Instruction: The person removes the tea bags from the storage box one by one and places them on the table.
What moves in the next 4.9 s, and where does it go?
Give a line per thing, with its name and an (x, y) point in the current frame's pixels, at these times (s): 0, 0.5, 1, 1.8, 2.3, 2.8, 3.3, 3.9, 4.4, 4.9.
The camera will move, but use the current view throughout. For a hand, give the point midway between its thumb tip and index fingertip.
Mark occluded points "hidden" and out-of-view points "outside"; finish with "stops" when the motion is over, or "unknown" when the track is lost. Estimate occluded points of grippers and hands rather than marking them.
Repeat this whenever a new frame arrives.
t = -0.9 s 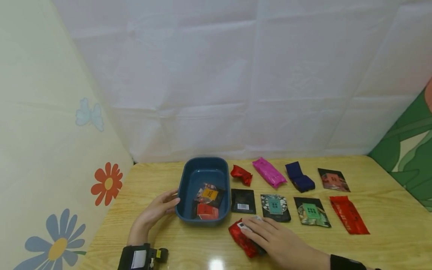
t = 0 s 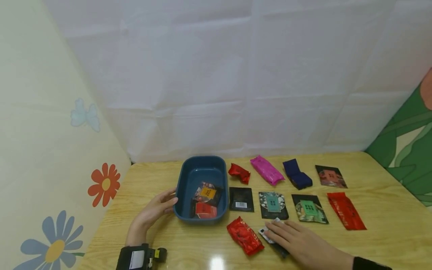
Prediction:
white and black tea bag: (278, 238) (278, 242) (278, 242) (275, 252) stops
right hand: (279, 252) (279, 255) (278, 253) (258, 224) (236, 205) (216, 207) (198, 210) (201, 206) (207, 205) (211, 201)

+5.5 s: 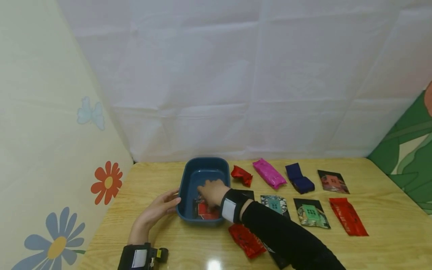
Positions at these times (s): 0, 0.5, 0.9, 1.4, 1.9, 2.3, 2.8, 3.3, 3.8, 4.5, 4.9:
black tea bag with orange label: (201, 197) (201, 197) (201, 197) (199, 193) (204, 201) (211, 216) (222, 236) (242, 238) (256, 250) (287, 250) (299, 249)
right hand: (214, 204) (213, 203) (213, 199) (205, 193) (208, 205) (216, 224) (224, 244) (244, 246) (259, 258) (289, 259) (301, 257)

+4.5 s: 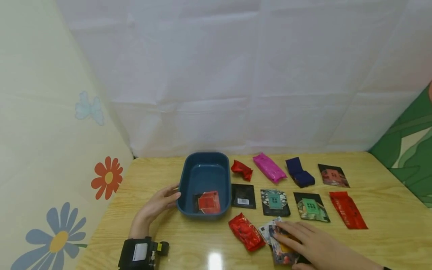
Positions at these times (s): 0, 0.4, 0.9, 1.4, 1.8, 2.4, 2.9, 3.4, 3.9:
black tea bag with orange label: (286, 245) (298, 244) (319, 243) (328, 244) (325, 245) (325, 246) (323, 258) stops
right hand: (289, 253) (300, 251) (319, 250) (328, 249) (324, 250) (322, 251) (308, 246) (282, 241) (253, 240)

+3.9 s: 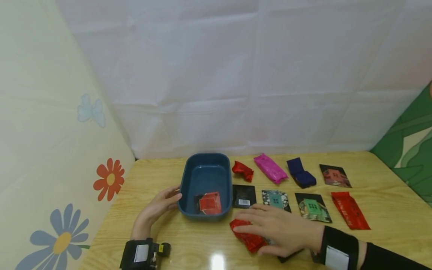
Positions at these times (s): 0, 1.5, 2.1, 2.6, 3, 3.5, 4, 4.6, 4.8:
black tea bag with red label: (208, 203) (208, 203) (208, 203) (203, 206) (202, 205) (204, 196) (203, 198) (216, 205) (226, 211)
right hand: (254, 241) (203, 202) (207, 206) (207, 206) (205, 204) (206, 191) (211, 199) (226, 208) (235, 218)

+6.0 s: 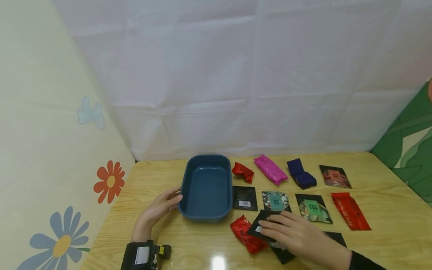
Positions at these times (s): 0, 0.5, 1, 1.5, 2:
black tea bag with red label: (266, 226) (279, 222) (293, 224) (305, 227) (319, 233)
right hand: (276, 235) (289, 236) (301, 245) (315, 253) (328, 258)

